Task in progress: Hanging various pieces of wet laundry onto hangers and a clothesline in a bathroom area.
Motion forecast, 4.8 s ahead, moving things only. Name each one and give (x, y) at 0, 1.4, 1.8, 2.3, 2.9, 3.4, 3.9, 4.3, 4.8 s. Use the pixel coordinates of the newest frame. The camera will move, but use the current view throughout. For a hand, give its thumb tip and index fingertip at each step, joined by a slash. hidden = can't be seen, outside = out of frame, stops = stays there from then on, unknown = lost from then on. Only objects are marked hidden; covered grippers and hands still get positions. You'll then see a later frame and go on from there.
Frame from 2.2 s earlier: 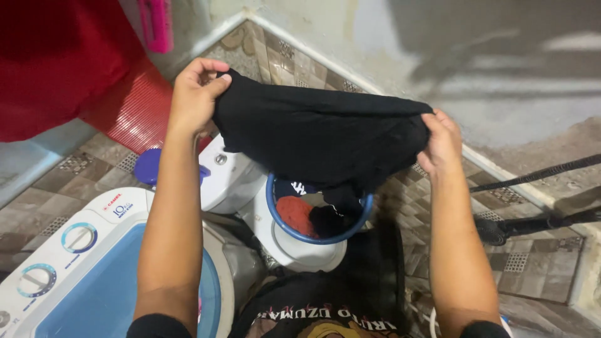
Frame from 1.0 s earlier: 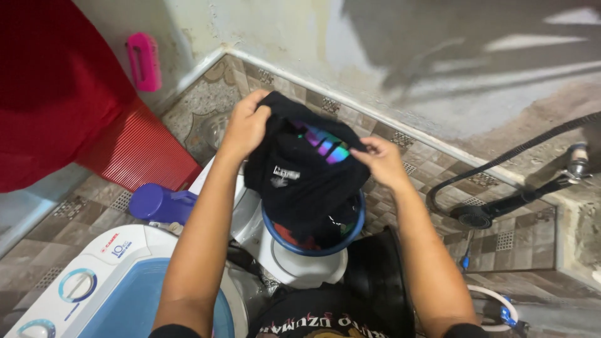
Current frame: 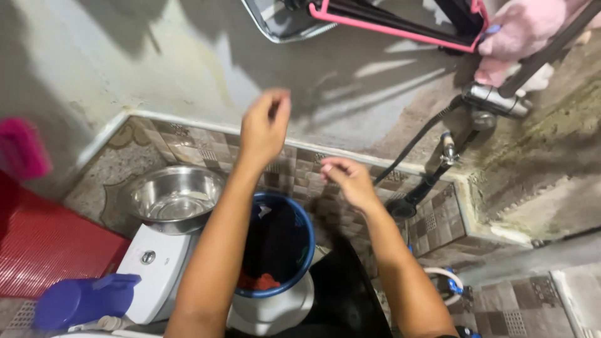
black T-shirt: (277, 244) (277, 244) (277, 244) (255, 237) (254, 232) (196, 238) (229, 225) (228, 233) (215, 226)
black plastic hanger: (394, 17) (290, 46) (285, 183) (295, 217) (278, 191) (234, 172) (243, 116) (264, 137) (273, 167)
left hand: (286, 103)/(285, 100) (183, 91)/(182, 81) (235, 243)/(237, 238) (259, 256)/(251, 233) (224, 207)/(228, 204) (180, 171)/(185, 171) (224, 217)/(199, 192) (221, 192)/(213, 193) (188, 192)/(174, 190)
right hand: (327, 167)/(322, 162) (389, 95)/(373, 95) (264, 200)/(259, 194) (299, 247)/(293, 226) (290, 223)/(287, 220) (241, 209)/(251, 206) (234, 166)/(234, 162) (244, 192)/(255, 183) (260, 194)/(266, 198)

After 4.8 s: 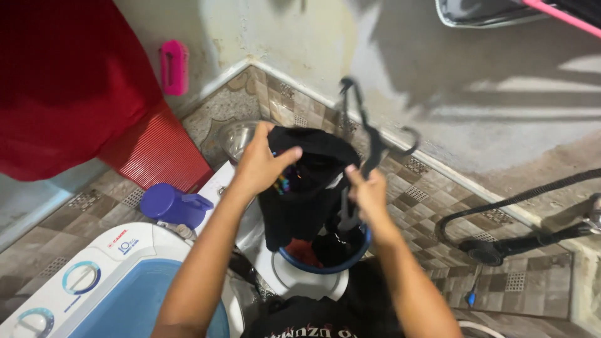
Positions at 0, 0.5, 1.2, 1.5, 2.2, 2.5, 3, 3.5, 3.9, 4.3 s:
black T-shirt: (302, 183) (312, 188) (297, 184) (296, 192) (280, 191) (314, 199) (302, 204) (300, 207) (304, 213) (327, 215)
black plastic hanger: (368, 146) (364, 88) (361, 146) (386, 121) (296, 160) (335, 146) (322, 170) (311, 176) (320, 186) (327, 174)
left hand: (292, 143)/(280, 137) (320, 155)/(314, 148) (266, 102)/(259, 92) (285, 122)/(286, 118) (250, 117)/(249, 112) (249, 149)/(248, 142) (253, 153)/(257, 148) (244, 148)/(247, 143) (272, 157)/(274, 149) (283, 166)/(279, 158)
right hand: (348, 168)/(351, 174) (348, 127)/(343, 129) (343, 187)/(347, 177) (369, 155)/(359, 147) (302, 196)/(296, 191) (345, 171)/(343, 165) (344, 190)/(349, 186) (336, 198)/(346, 203) (333, 197)/(343, 201) (355, 194)/(358, 191)

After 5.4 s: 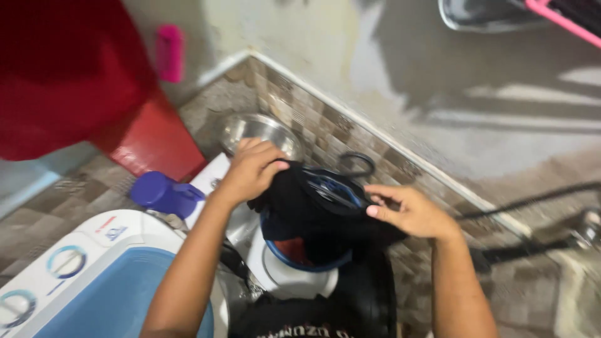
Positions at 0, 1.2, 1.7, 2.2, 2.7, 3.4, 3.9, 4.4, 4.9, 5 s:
black T-shirt: (315, 214) (245, 237) (186, 129) outside outside outside outside (179, 8) stops
black plastic hanger: (336, 183) (216, 80) hidden hidden hidden hidden hidden hidden hidden hidden
left hand: (285, 165)/(282, 158) (184, 206)/(186, 188) outside unknown
right hand: (370, 210)/(362, 192) (213, 122)/(214, 122) outside outside outside outside outside outside (292, 191)/(295, 172) (316, 220)/(318, 207)

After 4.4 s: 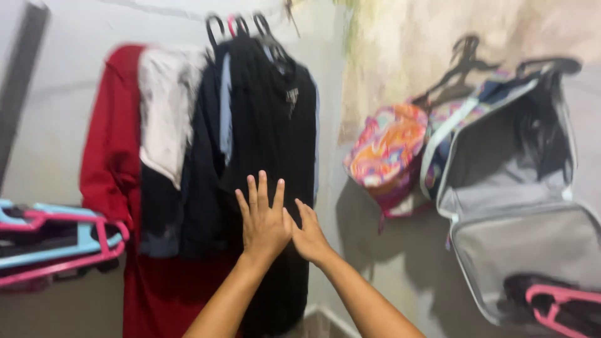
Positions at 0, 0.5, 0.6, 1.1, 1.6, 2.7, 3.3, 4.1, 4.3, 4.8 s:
black plastic hanger: hidden hidden hidden hidden (568, 273) (498, 268) outside outside outside outside
left hand: (285, 210)/(280, 181) outside outside outside (463, 256)/(459, 233) (380, 282)/(382, 287) outside outside outside outside
right hand: (286, 217)/(298, 199) outside outside outside outside outside outside outside outside outside

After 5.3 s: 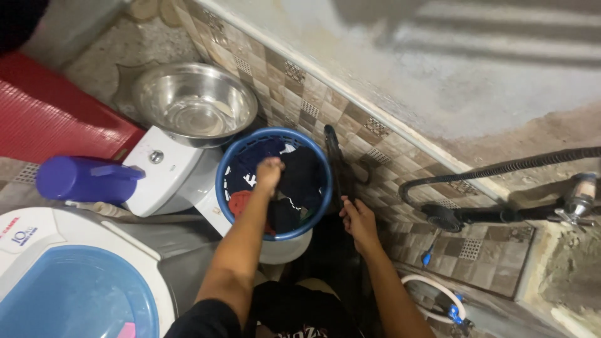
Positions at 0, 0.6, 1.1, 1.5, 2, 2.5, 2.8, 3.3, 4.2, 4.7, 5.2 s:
black plastic hanger: (338, 174) (340, 176) (307, 149) (274, 140) (282, 143) (256, 240) (293, 169) (248, 160) (259, 165) (288, 185) (267, 144)
small black garment: (300, 174) (290, 162) (275, 147) (272, 190) (276, 179) (237, 153) (263, 165) (283, 168) (282, 180) (251, 164) (280, 183)
left hand: (279, 164)/(284, 160) (273, 141)/(276, 140) (245, 132)/(256, 130) (244, 197)/(231, 164) (238, 176)/(250, 177) (146, 173)/(167, 159) (202, 202)/(180, 166) (250, 226)/(228, 179) (231, 247)/(235, 210) (155, 184)/(173, 179) (213, 267)/(224, 252)
right hand: (347, 200)/(341, 198) (344, 206)/(340, 201) (290, 196)/(304, 174) (280, 169)/(281, 171) (278, 196)/(289, 164) (260, 202)/(253, 201) (287, 174)/(265, 165) (293, 162)/(261, 164) (294, 168)/(274, 171) (282, 172)/(265, 175) (301, 164)/(275, 165)

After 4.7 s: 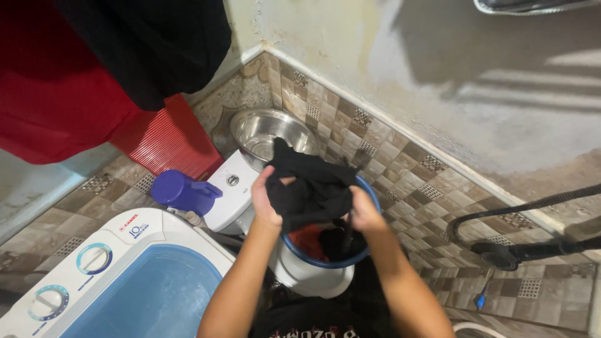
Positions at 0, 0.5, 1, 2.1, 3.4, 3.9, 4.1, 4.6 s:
black plastic hanger: (352, 192) (347, 149) (394, 144) (432, 198) (422, 171) (409, 144) (424, 135) (416, 129)
small black garment: (312, 186) (337, 201) (333, 193) (325, 205) (323, 198) (323, 193) (326, 186) (312, 177)
left hand: (269, 169)/(284, 164) (304, 233)/(308, 228) (280, 189)/(293, 168) (273, 198)/(284, 194) (282, 145)/(285, 161) (297, 172)/(291, 168) (274, 171)/(290, 163) (266, 166)/(275, 165)
right hand: (346, 184)/(331, 186) (370, 169)/(347, 171) (396, 185)/(375, 183) (385, 208)/(383, 207) (370, 189)/(359, 182) (345, 172)/(353, 169) (359, 164)/(366, 160) (370, 167)/(376, 166)

